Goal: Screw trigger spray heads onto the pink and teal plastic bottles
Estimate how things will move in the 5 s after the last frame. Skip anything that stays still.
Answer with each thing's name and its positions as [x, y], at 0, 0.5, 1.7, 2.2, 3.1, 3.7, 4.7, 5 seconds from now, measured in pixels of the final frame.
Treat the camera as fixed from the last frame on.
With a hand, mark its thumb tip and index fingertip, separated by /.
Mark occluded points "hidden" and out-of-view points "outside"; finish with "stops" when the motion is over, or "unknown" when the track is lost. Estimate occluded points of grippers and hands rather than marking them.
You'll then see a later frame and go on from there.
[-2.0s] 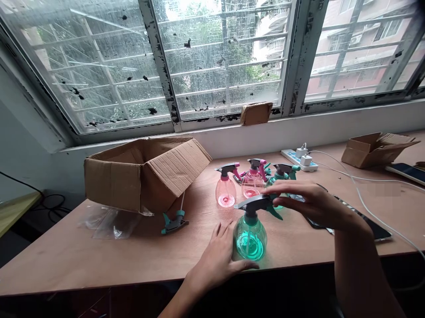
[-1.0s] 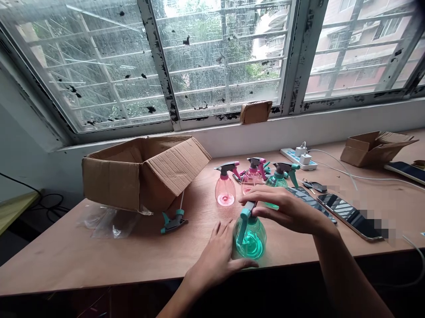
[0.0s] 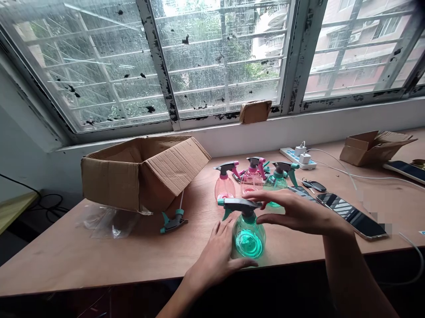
teal plastic bottle: [249, 237] [249, 237] [249, 238] [247, 238] [248, 238] [249, 238] [249, 237] [223, 222]
grey and teal trigger spray head: [240, 206] [244, 206] [254, 203] [254, 212] [245, 208] [245, 208] [257, 210] [276, 208]
left hand: [256, 270]/[243, 215] [257, 270]/[245, 215] [258, 271]/[244, 216] [257, 271]/[247, 218] [257, 269]/[243, 213] [258, 272]/[244, 217] [253, 263]/[236, 212] [196, 226]/[208, 205]
right hand: [257, 226]/[241, 201] [253, 219]/[239, 199] [263, 216]/[256, 208] [274, 260]/[264, 246] [257, 212]/[255, 208] [263, 222]/[272, 224] [260, 227]/[251, 206] [259, 218]/[254, 201]

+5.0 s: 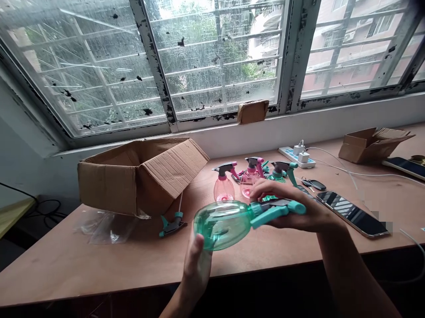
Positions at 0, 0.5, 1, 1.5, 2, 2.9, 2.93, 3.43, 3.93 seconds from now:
teal plastic bottle: [222, 225] [211, 252] [215, 254] [216, 258] [201, 261] [221, 273] [221, 271] [210, 253] [252, 217]
grey and teal trigger spray head: [276, 209] [302, 241] [285, 208] [289, 289] [275, 256] [239, 237] [239, 235] [244, 227] [250, 187]
left hand: [194, 231]/[207, 208] [190, 289]/[189, 220] [230, 291]/[180, 235] [188, 225]/[216, 225] [167, 246]/[188, 230] [219, 238]/[222, 253] [217, 236]/[222, 250] [189, 230]/[208, 225] [244, 247]/[245, 241]
right hand: [259, 221]/[253, 204] [266, 266]/[261, 220] [241, 209]/[256, 213] [250, 275]/[250, 257] [233, 238]/[245, 246] [232, 288]/[235, 277] [228, 277]/[231, 273] [220, 228]/[217, 237] [245, 190]/[252, 200]

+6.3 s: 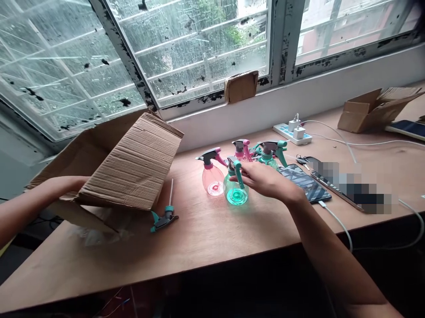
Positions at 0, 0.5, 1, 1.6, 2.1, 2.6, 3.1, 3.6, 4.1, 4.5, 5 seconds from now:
teal plastic bottle: [236, 189] [231, 190] [229, 193] [226, 192] [222, 194] stops
teal plastic bottle: hidden [105, 159] [116, 238] [198, 222] [196, 220] [196, 220] [208, 224] [218, 233] [220, 233] [219, 235] [225, 237]
grey and teal trigger spray head: [165, 220] [165, 220] [165, 220] [165, 220] [166, 228] [160, 275] [245, 187] [276, 163] [203, 208] [214, 204] [219, 203]
left hand: [112, 158]/[109, 160] [114, 157]/[103, 158] [112, 255]/[130, 194] [195, 232]/[181, 209] [168, 229]/[165, 222] [159, 304]/[158, 273] [219, 227]/[203, 202] [234, 246]/[219, 208] [232, 241]/[218, 204] [233, 242]/[223, 207] [237, 249]/[225, 208]
right hand: [234, 177]/[241, 179] [233, 176]/[239, 180] [227, 177]/[237, 180] [226, 178]/[236, 180] [242, 193]/[236, 179] [194, 298]/[179, 239] [225, 196]/[219, 181] [250, 189]/[244, 174] [201, 219]/[203, 217] [212, 219]/[207, 211] [213, 226]/[215, 215]

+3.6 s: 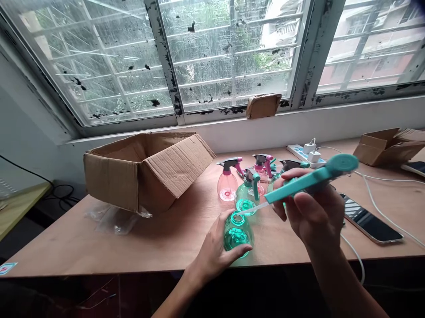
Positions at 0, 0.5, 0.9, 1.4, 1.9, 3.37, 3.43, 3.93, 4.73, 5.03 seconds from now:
teal plastic bottle: [238, 235] [238, 237] [238, 238] [243, 240] [243, 242] [249, 250] [252, 254] [261, 272] [280, 288] [269, 277]
grey and teal trigger spray head: [319, 177] [227, 210] [235, 209] [240, 208] [248, 207] [257, 216] [264, 223] [294, 216] [364, 262] [349, 244]
left hand: [253, 250]/[238, 212] [250, 246]/[236, 209] [251, 247]/[242, 212] [255, 254]/[243, 213] [252, 258]/[244, 218] [260, 275]/[250, 216] [262, 282]/[253, 216] [237, 275]/[257, 232] [242, 262]/[292, 272] [234, 242]/[275, 251]
right hand: [297, 194]/[286, 181] [231, 217]/[230, 216] [236, 220]/[229, 212] [238, 227]/[238, 218] [233, 237]/[237, 215] [252, 244]/[239, 233] [257, 249]/[244, 239] [280, 235]/[262, 234] [311, 281]/[302, 297] [295, 250]/[283, 261]

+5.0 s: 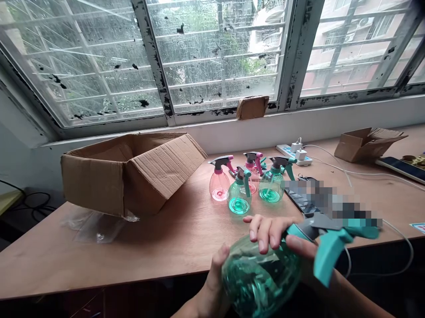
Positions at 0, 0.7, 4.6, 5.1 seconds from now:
teal plastic bottle: [262, 274] [258, 264] [205, 204] [205, 204]
grey and teal trigger spray head: [335, 231] [335, 254] [198, 181] [198, 181]
teal plastic bottle: hidden hidden [212, 247] [230, 236]
left hand: [225, 241]/[267, 247] [243, 271]/[257, 239] [207, 246]/[213, 209] [235, 239]/[230, 207]
right hand: [285, 243]/[275, 255] [278, 247]/[265, 259] [257, 149]/[259, 148] [284, 125]/[289, 123]

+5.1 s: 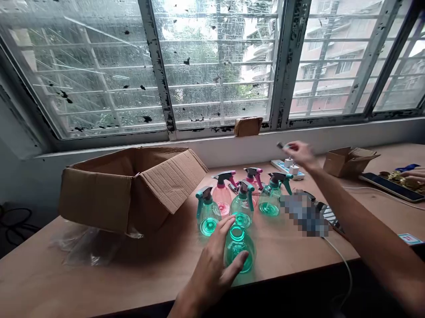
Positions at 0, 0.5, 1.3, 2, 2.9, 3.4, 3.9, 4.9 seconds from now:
teal plastic bottle: [239, 249] [253, 246] [257, 253] [249, 258] [247, 256] [243, 254] [248, 259] [262, 256]
grey and teal trigger spray head: [287, 148] [351, 166] [260, 217] [249, 222] [248, 220] [239, 219] [243, 214] [291, 199]
left hand: [244, 252]/[237, 220] [263, 286]/[244, 223] [257, 284]/[245, 226] [252, 298]/[237, 227] [255, 296]/[251, 231] [257, 289]/[237, 219] [258, 308]/[233, 221] unknown
right hand: [280, 143]/[284, 141] [323, 200]/[322, 180] [267, 231]/[256, 226] [260, 241]/[246, 236] [265, 257]/[244, 233] [244, 243]/[233, 236] [249, 245]/[236, 236] [289, 241]/[265, 225]

